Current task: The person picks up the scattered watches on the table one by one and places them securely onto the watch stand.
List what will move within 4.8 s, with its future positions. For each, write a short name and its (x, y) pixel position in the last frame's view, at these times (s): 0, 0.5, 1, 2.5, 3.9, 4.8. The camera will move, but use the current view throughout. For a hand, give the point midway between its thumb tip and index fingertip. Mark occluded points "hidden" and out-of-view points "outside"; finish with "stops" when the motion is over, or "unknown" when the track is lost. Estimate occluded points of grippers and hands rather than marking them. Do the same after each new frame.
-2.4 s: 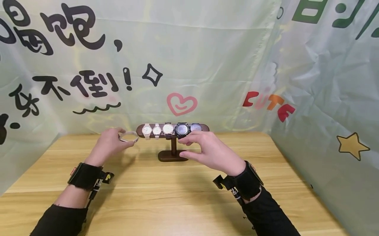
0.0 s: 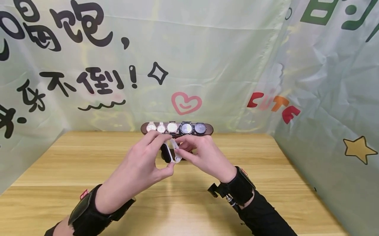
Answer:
white-strap smart band with black screen: (171, 151) (171, 150) (169, 145) (178, 148) (176, 151) (177, 149)
right hand: (177, 149) (177, 148) (182, 147) (186, 143) (179, 154) (179, 152)

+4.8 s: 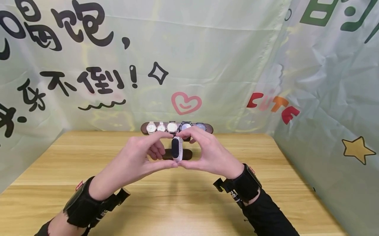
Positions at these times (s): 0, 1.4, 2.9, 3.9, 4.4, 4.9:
white-strap smart band with black screen: (177, 148) (204, 126) (217, 125) (210, 129) (209, 128) hidden
left hand: (177, 153) (144, 123) (146, 127) stops
right hand: (179, 152) (207, 129) (219, 127) (212, 131) (211, 131) unknown

